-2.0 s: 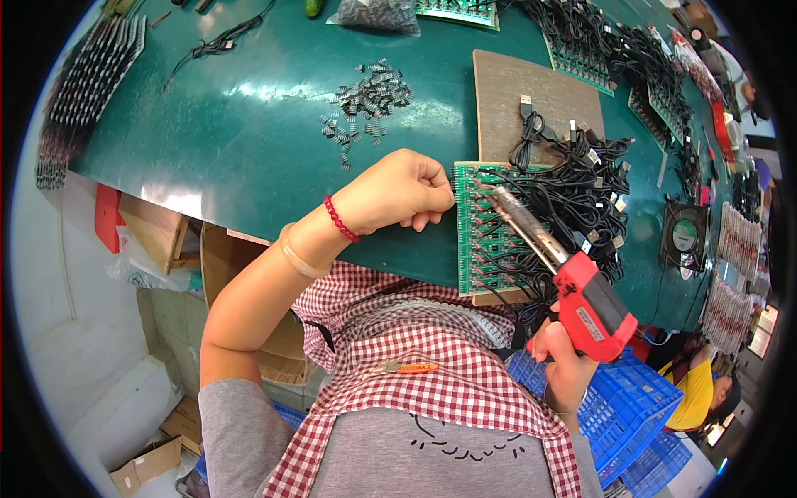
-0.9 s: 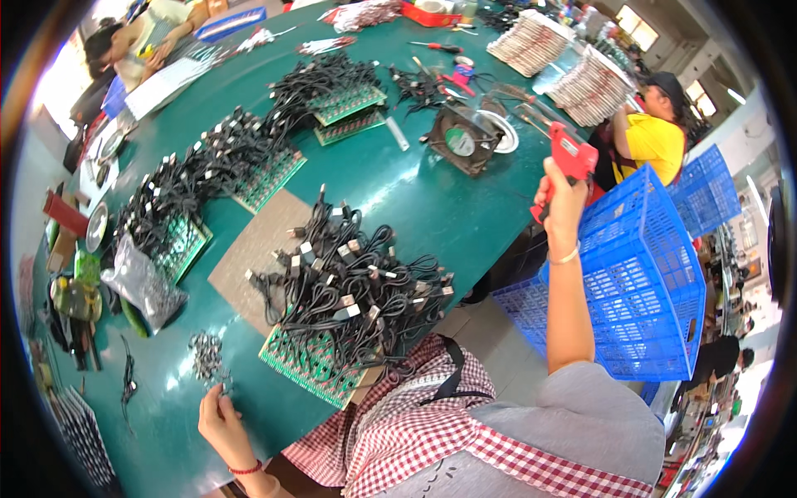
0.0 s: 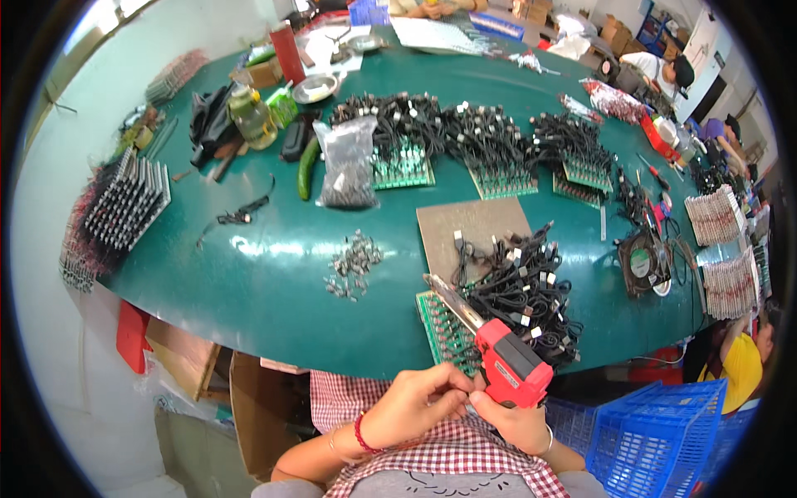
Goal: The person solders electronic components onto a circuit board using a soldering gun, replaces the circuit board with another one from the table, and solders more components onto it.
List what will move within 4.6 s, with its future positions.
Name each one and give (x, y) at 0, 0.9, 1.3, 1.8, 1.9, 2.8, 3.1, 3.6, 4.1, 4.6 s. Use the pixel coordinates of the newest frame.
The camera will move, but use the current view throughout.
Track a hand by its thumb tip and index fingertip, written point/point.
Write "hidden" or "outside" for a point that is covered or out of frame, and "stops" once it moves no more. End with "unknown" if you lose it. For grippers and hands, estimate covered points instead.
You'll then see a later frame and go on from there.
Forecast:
red soldering gun: (498, 346) (489, 338) (492, 342) (541, 347) (536, 356) (518, 368) stops
small black electronic component: (468, 398) (467, 380) (468, 399) (426, 333) stops
left hand: (463, 395)/(465, 388) (460, 388)/(456, 387) (459, 398)/(456, 399) (422, 334)/(421, 340) stops
right hand: (473, 400)/(477, 390) (474, 388)/(476, 372) (473, 393)/(481, 361) (536, 383)/(528, 365) (530, 393)/(525, 377) (510, 401)/(509, 410) (514, 405)/(513, 394) (511, 402)/(511, 419) (516, 404)/(513, 393) (514, 407)/(514, 394)

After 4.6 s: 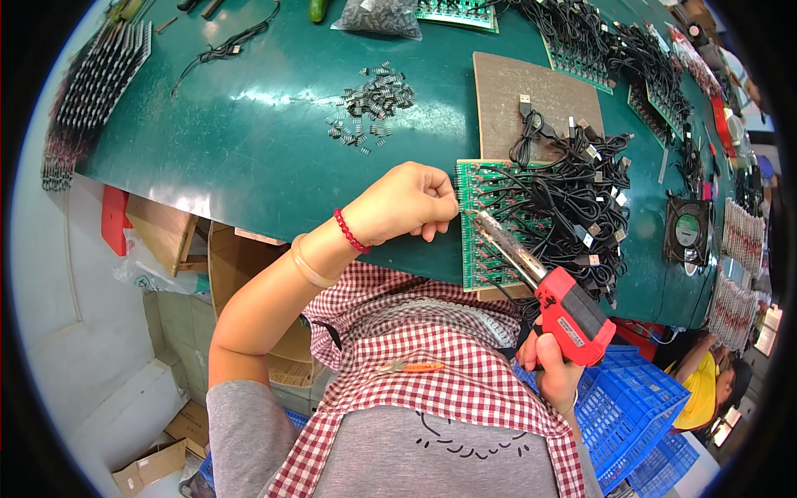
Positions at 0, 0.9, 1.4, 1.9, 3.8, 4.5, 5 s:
red soldering gun: (560, 293) (602, 296) (559, 269) (548, 263) (561, 302) (562, 305) (572, 301)
small black electronic component: hidden hidden (500, 322) (496, 315) (461, 220) stops
left hand: (456, 209)/(449, 214) (365, 149)/(357, 147) (497, 312)/(495, 306) (484, 311)/(485, 305) (456, 222)/(449, 228) stops
right hand: (540, 338)/(540, 319) (581, 338)/(574, 308) (503, 327)/(520, 302) (499, 326)/(506, 309) (535, 345)/(533, 335) (538, 347)/(533, 352) (548, 346)/(552, 319)

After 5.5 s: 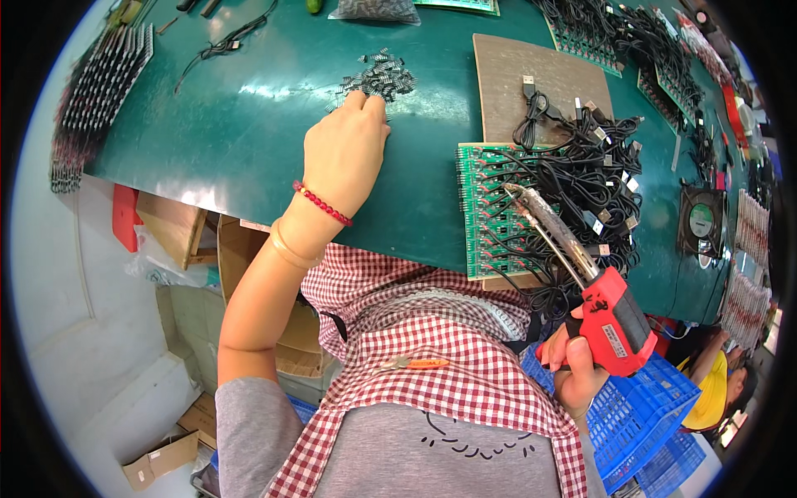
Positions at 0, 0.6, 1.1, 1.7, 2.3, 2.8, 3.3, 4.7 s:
red soldering gun: (605, 294) (621, 283) (583, 258) (587, 251) (588, 281) (564, 304) (566, 304) (569, 313)
small black electronic component: hidden hidden (513, 318) (515, 313) (458, 221) (465, 216) stops
left hand: (382, 128)/(373, 122) (389, 139)/(394, 130) (510, 313)/(508, 305) (509, 312)/(505, 299) (451, 219)/(449, 225) (458, 218)/(452, 224) stops
right hand: (577, 337)/(576, 308) (579, 334)/(579, 295) (513, 330)/(539, 272) (518, 320)/(541, 272) (556, 332)/(563, 296) (535, 347)/(541, 318) (534, 349)/(542, 321) (539, 354)/(541, 335)

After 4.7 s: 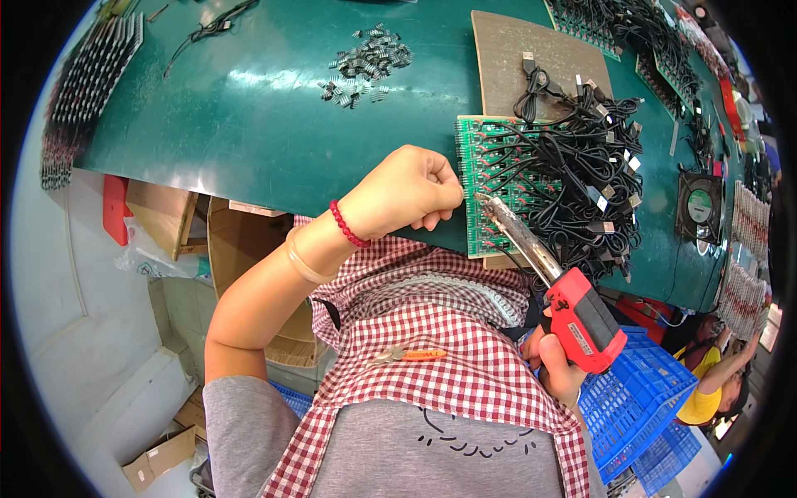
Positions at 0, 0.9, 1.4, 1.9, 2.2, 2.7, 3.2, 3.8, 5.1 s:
red soldering gun: (572, 295) (605, 298) (605, 316) (598, 305) (565, 271) (548, 251) (575, 300) (560, 301) (573, 308)
small black electronic component: hidden hidden hidden hidden (502, 321) (491, 307) (466, 207) stops
left hand: (458, 196)/(451, 202) (424, 210)/(418, 223) (426, 249)/(431, 243) (440, 292)/(441, 290) (491, 323)/(485, 318) (475, 301)/(474, 299) (459, 210)/(453, 218) stops
right hand: (542, 338)/(543, 318) (573, 339)/(575, 303) (572, 353)/(575, 318) (537, 348)/(563, 306) (501, 323)/(511, 307) (499, 309)/(506, 295) (545, 343)/(547, 311) (536, 336)/(532, 343) (542, 345)/(549, 314)

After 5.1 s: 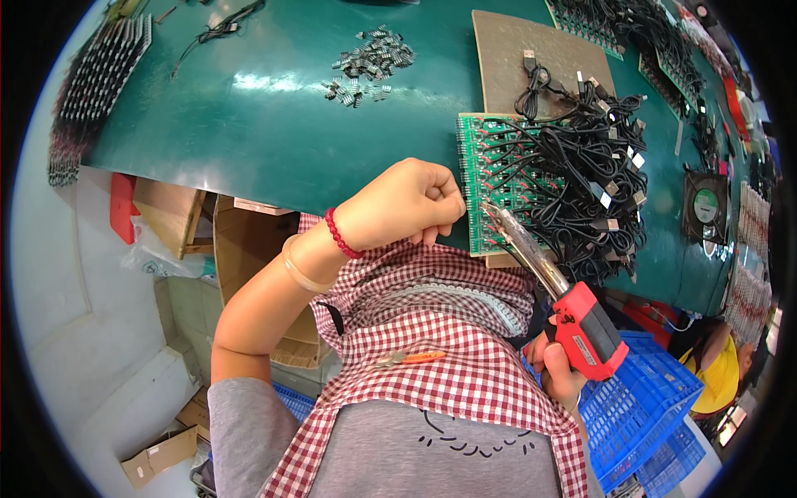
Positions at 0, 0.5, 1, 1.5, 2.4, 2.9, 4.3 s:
red soldering gun: (578, 309) (609, 305) (618, 296) (577, 252) (564, 247) (548, 245) (565, 313)
small black electronic component: hidden hidden hidden (509, 309) (500, 302) (493, 303) (468, 218)
left hand: (461, 210)/(451, 217) (377, 95)/(363, 94) (378, 86)/(363, 90) (504, 305)/(496, 301) (488, 302)/(486, 294) (484, 303)/(481, 303) (461, 222)/(452, 228)
right hand: (546, 347)/(553, 315) (571, 347)/(577, 306) (579, 335)/(584, 297) (506, 324)/(526, 272) (504, 305)/(516, 287) (498, 308)/(508, 290) (529, 351)/(530, 346)

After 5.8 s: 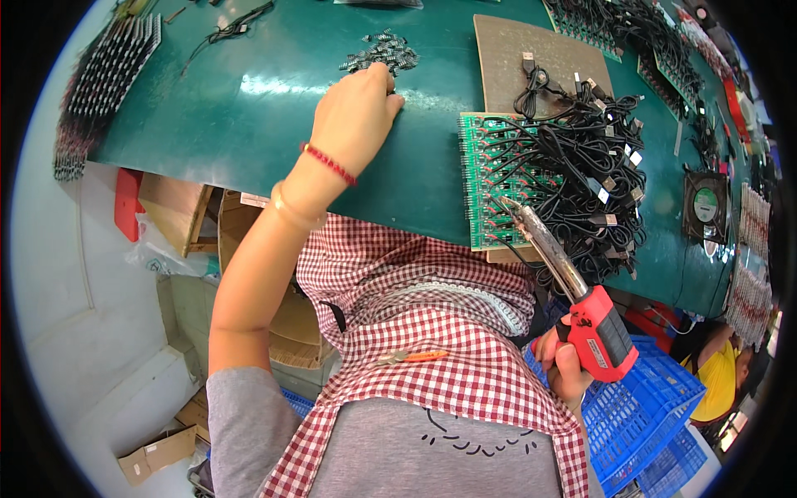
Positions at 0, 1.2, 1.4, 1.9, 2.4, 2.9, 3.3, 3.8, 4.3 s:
red soldering gun: (593, 311) (569, 245) (545, 251) (589, 286) (571, 316) (565, 318) (566, 315) (565, 323) (572, 322)
small black electronic component: hidden (506, 304) (494, 307) (465, 232) stops
left hand: (396, 96)/(382, 89) (501, 296)/(496, 298) (484, 306)/(485, 300) (459, 234)/(454, 240) (465, 229)/(457, 234) stops
right hand: (562, 349)/(563, 314) (501, 315)/(517, 288) (498, 311)/(518, 277) (546, 330)/(547, 298) (541, 356)/(546, 324) (533, 354)/(533, 353) (535, 353)/(535, 350) (532, 357)/(535, 354) (541, 360)/(549, 325)

